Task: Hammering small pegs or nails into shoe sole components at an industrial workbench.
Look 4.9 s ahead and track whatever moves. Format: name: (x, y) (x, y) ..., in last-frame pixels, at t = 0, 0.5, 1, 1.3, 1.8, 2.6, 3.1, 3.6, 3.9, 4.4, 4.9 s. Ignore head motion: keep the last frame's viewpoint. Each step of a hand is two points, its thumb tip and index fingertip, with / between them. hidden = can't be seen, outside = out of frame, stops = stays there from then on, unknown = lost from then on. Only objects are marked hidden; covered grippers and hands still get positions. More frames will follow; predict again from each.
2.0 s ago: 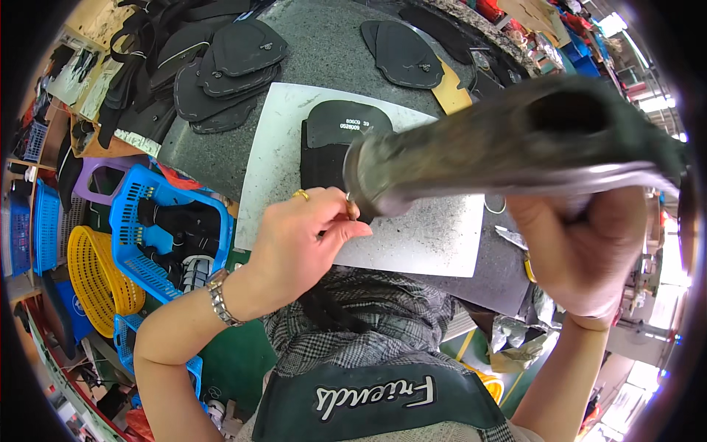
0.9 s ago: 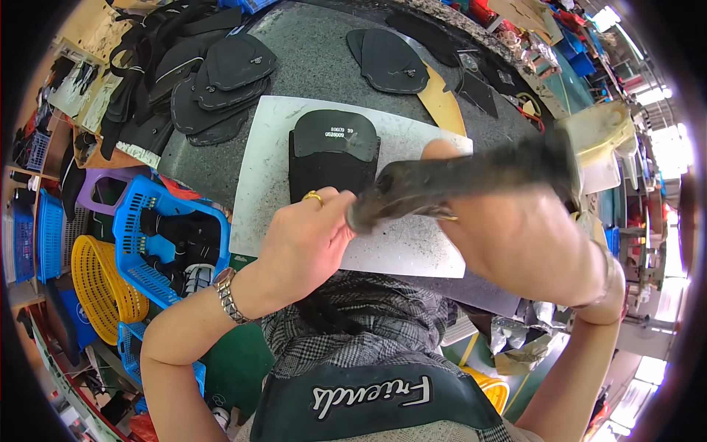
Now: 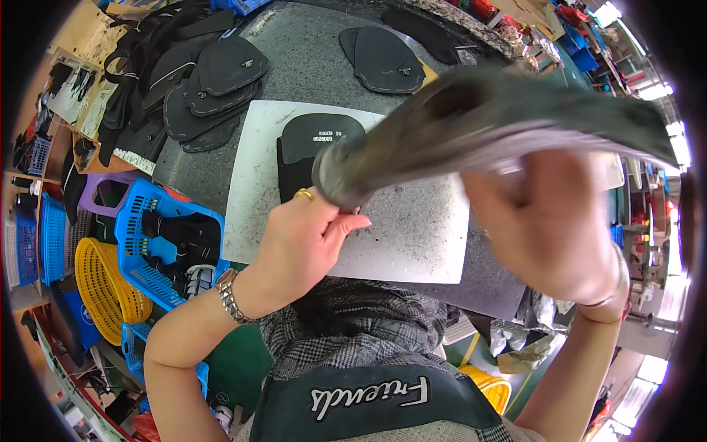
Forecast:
metal hammer: (481, 124) (508, 104) (485, 98) (490, 95) (483, 102) (466, 127) (491, 67) (485, 61) (492, 55) (436, 132) (451, 84)
small metal punch: (350, 202) (340, 187) hidden hidden hidden hidden hidden hidden hidden (371, 149) (354, 138)
left hand: (354, 213)/(344, 209) (353, 205)/(347, 200) (355, 203)/(350, 196) (361, 193)/(350, 186) (362, 192)/(351, 183) (372, 187)/(360, 181) (356, 176)/(349, 173) (360, 180)/(351, 172) (362, 166)/(353, 159) (368, 160)/(362, 154) (363, 150)/(355, 147)
right hand: (478, 175)/(450, 145) (508, 152)/(513, 107) (474, 171)/(446, 129) (474, 167)/(454, 120) (464, 168)/(441, 119) (471, 153)/(449, 122) (477, 120)/(454, 87) (475, 134)/(450, 107) (476, 101)/(457, 62) (474, 174)/(451, 149) (465, 132)/(441, 92)

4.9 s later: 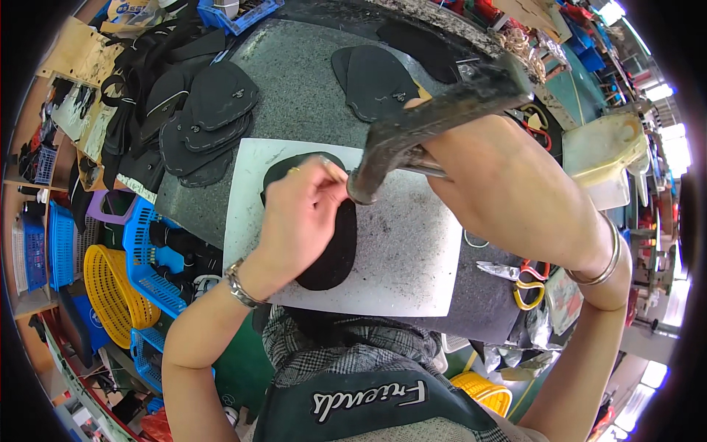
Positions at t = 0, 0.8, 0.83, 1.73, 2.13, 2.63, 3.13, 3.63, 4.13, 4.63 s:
metal hammer: (431, 122) (428, 30) (423, 27) (396, 74) (392, 40) (392, 69) (422, 188) (388, 232) (376, 272) (378, 249)
small metal punch: (337, 173) (327, 155) (328, 155) (337, 153) (340, 152) (301, 192) (259, 237) (249, 268) (237, 265) (281, 277)
black shoe piece with printed label: (337, 234) (337, 234) (337, 234) (337, 234) (337, 234) (337, 234) (302, 250) (287, 254) (280, 249) (282, 240)
left hand: (346, 185)/(338, 183) (344, 171)/(330, 168) (345, 172)/(331, 169) (345, 169)/(335, 165) (341, 163)/(336, 159) (339, 154)/(333, 153) (283, 259)/(279, 260) (271, 281)/(268, 275) (270, 275)/(266, 266) (285, 287)/(278, 284)
right hand: (445, 174)/(419, 132) (436, 82)/(428, 43) (431, 86)/(421, 46) (430, 116)/(403, 90) (424, 91)/(414, 59) (427, 118)/(415, 94) (417, 221)/(407, 200) (391, 235)/(379, 225) (382, 277)/(368, 270) (365, 301)/(352, 263)

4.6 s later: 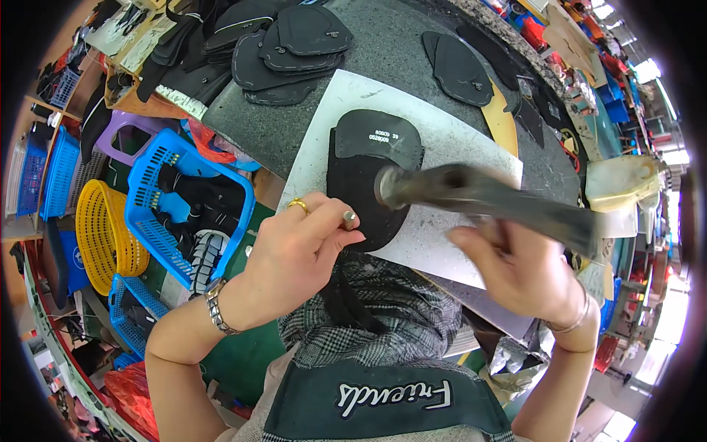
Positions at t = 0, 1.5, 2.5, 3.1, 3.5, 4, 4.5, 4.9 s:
metal hammer: (481, 197) (496, 215) (532, 187) (552, 148) (531, 180) (548, 162) (517, 183) (544, 142)
small metal punch: (349, 219) (357, 193) (361, 191) (365, 186) (367, 182) (371, 177) (397, 185) (372, 164)
left hand: (348, 233)/(345, 225) (362, 220)/(358, 219) (375, 223)/(369, 215) (375, 225)/(375, 219) (382, 225)/(380, 216) (380, 215)/(385, 206) (394, 208)/(394, 202) (390, 195)/(387, 189)
right hand: (453, 251)/(452, 206) (495, 241)/(477, 208) (516, 230)/(511, 186) (541, 225)/(547, 184) (517, 232)/(509, 178) (528, 229)/(517, 181) (527, 221)/(504, 183) (533, 198)/(522, 148)

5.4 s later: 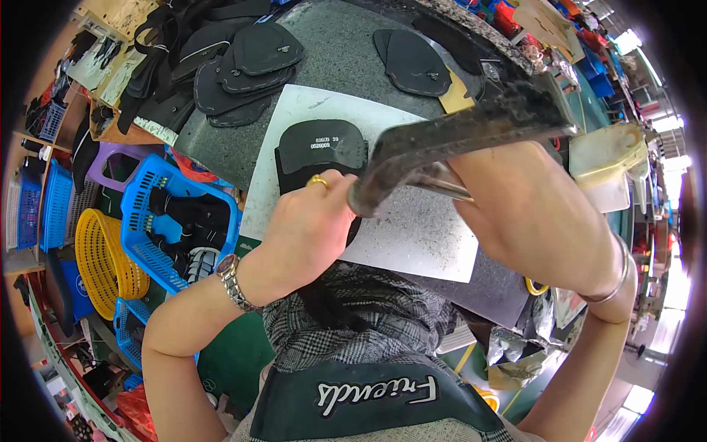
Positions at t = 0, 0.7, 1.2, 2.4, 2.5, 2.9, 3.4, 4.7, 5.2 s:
metal hammer: (453, 138) (452, 122) (451, 102) (444, 77) (431, 33) (442, 93) (467, 144) (464, 154) (412, 173)
small metal punch: hidden hidden (330, 156) (336, 147) (332, 144) (314, 130) (256, 110) (283, 227) (239, 211)
black shoe piece with printed label: (320, 161) (320, 161) (320, 161) (320, 161) (320, 161) (320, 161) (290, 165) (245, 50) (245, 50)
black stitched shoe piece: (418, 63) (418, 63) (418, 63) (418, 63) (418, 63) (418, 63) (418, 63) (313, 154) (302, 159)
left hand: (352, 196)/(347, 192) (353, 192)/(348, 179) (350, 172)/(340, 167) (351, 162)/(344, 158) (349, 158)/(341, 156) (323, 130)/(320, 121) (275, 125)/(251, 109) (274, 234)/(285, 216) (265, 219)/(267, 201)
right hand: (467, 187)/(446, 141) (462, 163)/(444, 111) (476, 175)/(458, 119) (461, 136)/(431, 80) (462, 112)/(437, 45) (459, 148)/(454, 112) (460, 164)/(469, 151) (453, 182)/(455, 164) (419, 197)/(400, 177)

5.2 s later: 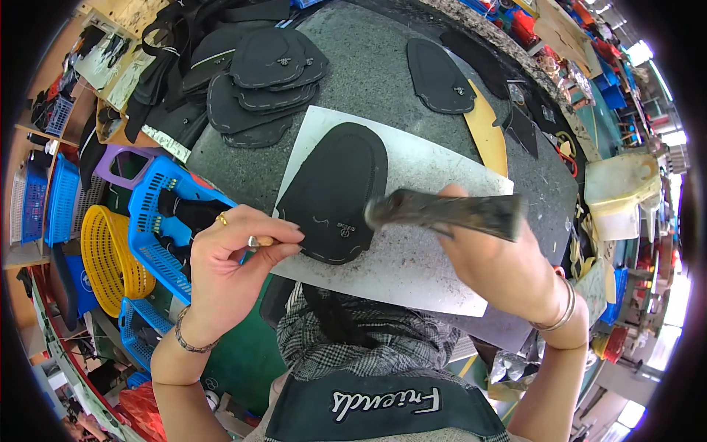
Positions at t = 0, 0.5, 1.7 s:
metal hammer: (444, 211) (444, 218) (471, 207)
small metal punch: (263, 241) (320, 216) (350, 231)
left hand: (290, 249)/(294, 232) (343, 237)/(346, 224) (353, 239)/(353, 232)
right hand: (448, 237)/(432, 215) (435, 236)/(446, 225) (454, 236)/(442, 191)

